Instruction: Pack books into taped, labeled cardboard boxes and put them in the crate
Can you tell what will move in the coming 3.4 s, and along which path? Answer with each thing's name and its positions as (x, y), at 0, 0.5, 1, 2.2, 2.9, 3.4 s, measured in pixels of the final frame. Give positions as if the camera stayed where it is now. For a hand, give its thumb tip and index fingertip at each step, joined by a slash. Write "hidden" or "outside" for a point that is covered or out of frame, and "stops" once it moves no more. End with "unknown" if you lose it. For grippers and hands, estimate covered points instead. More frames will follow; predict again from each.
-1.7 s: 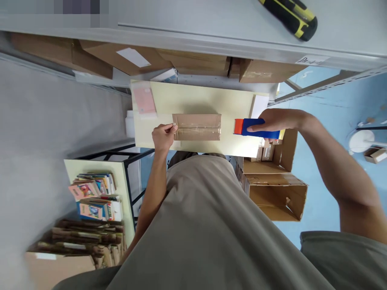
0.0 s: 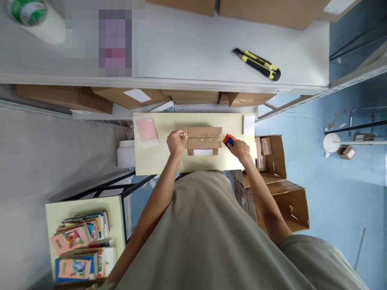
orange and blue tape dispenser: (231, 143) (210, 81) (190, 51) (194, 52) stops
small cardboard box with white labels: (204, 139) (196, 139) (196, 139) (205, 132) (201, 140) (200, 137)
left hand: (186, 136)/(186, 133) (191, 101)/(200, 83) (187, 98)/(195, 78) (186, 137)/(187, 137) (180, 145)/(182, 139) (179, 141)/(179, 139)
right hand: (229, 143)/(234, 146) (211, 96)/(219, 91) (195, 68)/(195, 47) (223, 138)/(223, 138) (224, 142)/(222, 140) (223, 141)/(221, 141)

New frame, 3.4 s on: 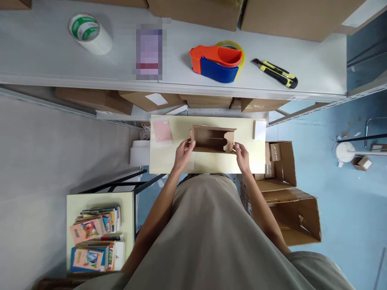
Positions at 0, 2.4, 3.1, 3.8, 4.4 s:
pink book in translucent wrap: (162, 130) (164, 132) (199, 137) (213, 140) (206, 145)
left hand: (194, 142)/(192, 141) (160, 136)/(162, 135) (186, 138)/(186, 139) (205, 139)/(214, 136) (185, 138)/(187, 133)
right hand: (236, 144)/(232, 144) (160, 137)/(163, 136) (204, 143)/(212, 133) (222, 138)/(218, 137) (237, 141)/(232, 139)

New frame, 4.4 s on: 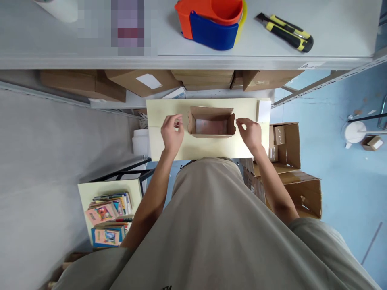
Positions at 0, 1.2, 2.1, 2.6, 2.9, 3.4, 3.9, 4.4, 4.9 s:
orange and blue tape dispenser: (211, 22) (211, 22) (211, 22) (211, 22) (211, 22) (211, 22) (211, 22) (212, 20) (193, 117)
small cardboard box with white labels: (212, 122) (203, 130) stops
left hand: (182, 122)/(183, 116) (187, 132)/(185, 130) (189, 136)/(184, 116) (187, 137)/(189, 129) (187, 134)/(190, 130) (186, 129)/(189, 129) (189, 115)/(192, 115) (197, 49)/(203, 41) (189, 137)/(189, 135)
right hand: (238, 123)/(233, 121) (221, 131)/(223, 133) (222, 134)/(223, 117) (221, 134)/(219, 132) (221, 131)/(219, 131) (222, 130)/(219, 130) (229, 106)/(225, 106) (203, 35)/(215, 20) (187, 130)/(200, 127)

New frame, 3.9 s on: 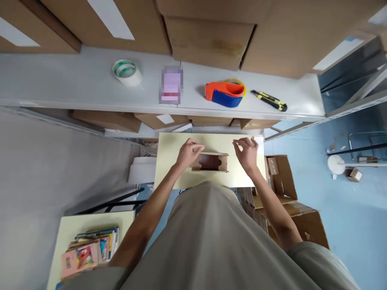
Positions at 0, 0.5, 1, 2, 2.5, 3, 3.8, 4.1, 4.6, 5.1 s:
orange and blue tape dispenser: (226, 93) (224, 91) (209, 150) (198, 179) (200, 174) (203, 163) (202, 164) (201, 165) (203, 166) (204, 167)
left hand: (202, 147)/(204, 147) (219, 109)/(223, 105) (206, 165)/(204, 163) (182, 169)/(187, 169) (183, 162)/(185, 166) (190, 156)/(191, 161) (195, 162)/(193, 157) (198, 167)/(200, 160) (209, 174)/(204, 155) (208, 166)/(207, 162)
right hand: (235, 141)/(231, 141) (219, 98)/(226, 91) (206, 160)/(213, 157) (196, 190)/(203, 183) (194, 178)/(210, 180) (196, 166)/(213, 167) (196, 169)/(211, 170) (194, 167)/(209, 171) (197, 170)/(211, 170) (197, 170)/(213, 169)

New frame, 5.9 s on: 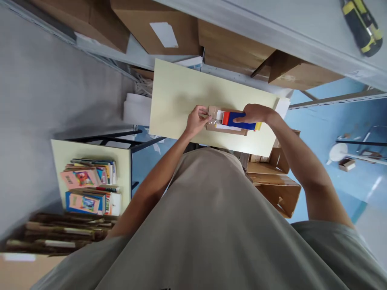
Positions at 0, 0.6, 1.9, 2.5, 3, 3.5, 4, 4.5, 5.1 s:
orange and blue tape dispenser: (239, 121) (284, 128) (262, 116) (240, 131) (225, 141) (225, 146) (229, 145) (241, 128) (236, 125)
small cardboard box with white labels: (225, 122) (223, 119) (227, 117) (199, 106) stops
left hand: (211, 117)/(207, 110) (208, 114)/(204, 114) (208, 114)/(208, 113) (176, 115)/(174, 106) (209, 141)/(209, 130) (211, 145)/(210, 146) (212, 141)/(210, 142) (206, 125)/(204, 126) (200, 118)/(192, 115)
right hand: (232, 124)/(244, 120) (276, 128)/(288, 132) (264, 109)/(257, 123) unknown

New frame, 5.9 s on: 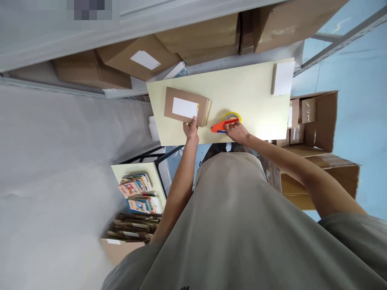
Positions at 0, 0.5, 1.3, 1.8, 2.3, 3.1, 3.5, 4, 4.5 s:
orange and blue tape dispenser: (226, 124) (232, 127) (231, 86) (211, 126) (211, 134) (231, 109) (219, 126) (239, 107) (241, 102)
small cardboard box with white labels: (187, 107) (193, 107) (195, 105) (194, 113) (195, 113) (195, 115) (195, 122) (202, 124) (203, 121)
left hand: (195, 114)/(190, 114) (199, 116)/(194, 119) (203, 115)/(197, 115) (191, 116)/(179, 107) (207, 106)/(182, 96) (211, 118)/(194, 98) (213, 130)/(210, 116) (217, 131)/(215, 118) (218, 133)/(220, 122)
right hand: (228, 132)/(226, 124) (233, 135)/(230, 127) (234, 95)/(232, 86) (215, 129)/(211, 128) (214, 138)/(209, 136) (232, 117)/(230, 110) (225, 130)/(220, 128) (242, 113)/(240, 109) (239, 110)/(242, 104)

